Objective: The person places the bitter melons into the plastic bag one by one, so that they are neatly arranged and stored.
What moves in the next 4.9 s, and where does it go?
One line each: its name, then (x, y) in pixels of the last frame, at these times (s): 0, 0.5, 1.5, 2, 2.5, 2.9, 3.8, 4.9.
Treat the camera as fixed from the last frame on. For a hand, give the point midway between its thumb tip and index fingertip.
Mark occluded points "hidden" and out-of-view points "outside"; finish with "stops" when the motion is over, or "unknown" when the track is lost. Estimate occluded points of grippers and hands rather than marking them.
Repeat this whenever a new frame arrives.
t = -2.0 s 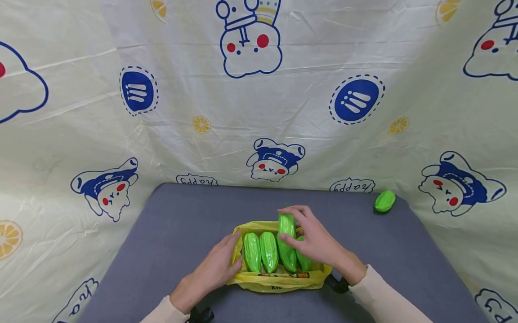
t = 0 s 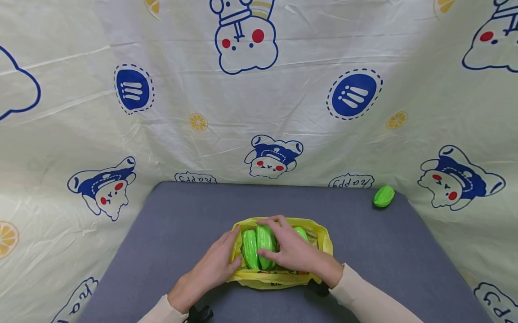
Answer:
right hand: (266, 235) (264, 237) (266, 236) (269, 234) (276, 230) (283, 225) (303, 215) (340, 198)

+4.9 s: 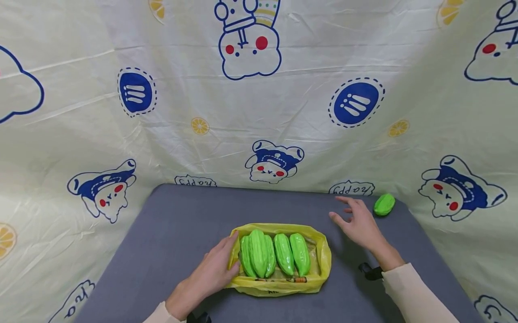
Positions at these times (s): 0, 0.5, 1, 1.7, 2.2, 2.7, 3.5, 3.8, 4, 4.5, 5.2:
right hand: (340, 205) (362, 198) (378, 198) (387, 196) (387, 196) (387, 196) (389, 199) (388, 200) stops

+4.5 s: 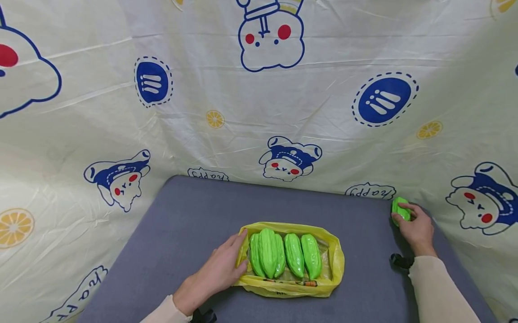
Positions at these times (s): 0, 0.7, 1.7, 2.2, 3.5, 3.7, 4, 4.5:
green bitter melon: (401, 211) (398, 214) (379, 220) (367, 225) (347, 234) (344, 234) (339, 235) (330, 238)
right hand: (406, 208) (406, 208) (387, 210) (375, 214) (353, 220) (350, 221) (345, 222) (336, 225)

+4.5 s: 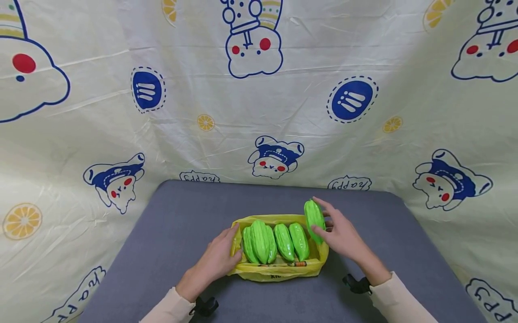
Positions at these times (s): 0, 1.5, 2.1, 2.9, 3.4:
green bitter melon: (314, 221) (289, 232) (284, 235) (281, 237) (277, 239)
right hand: (319, 211) (295, 222) (288, 225) stops

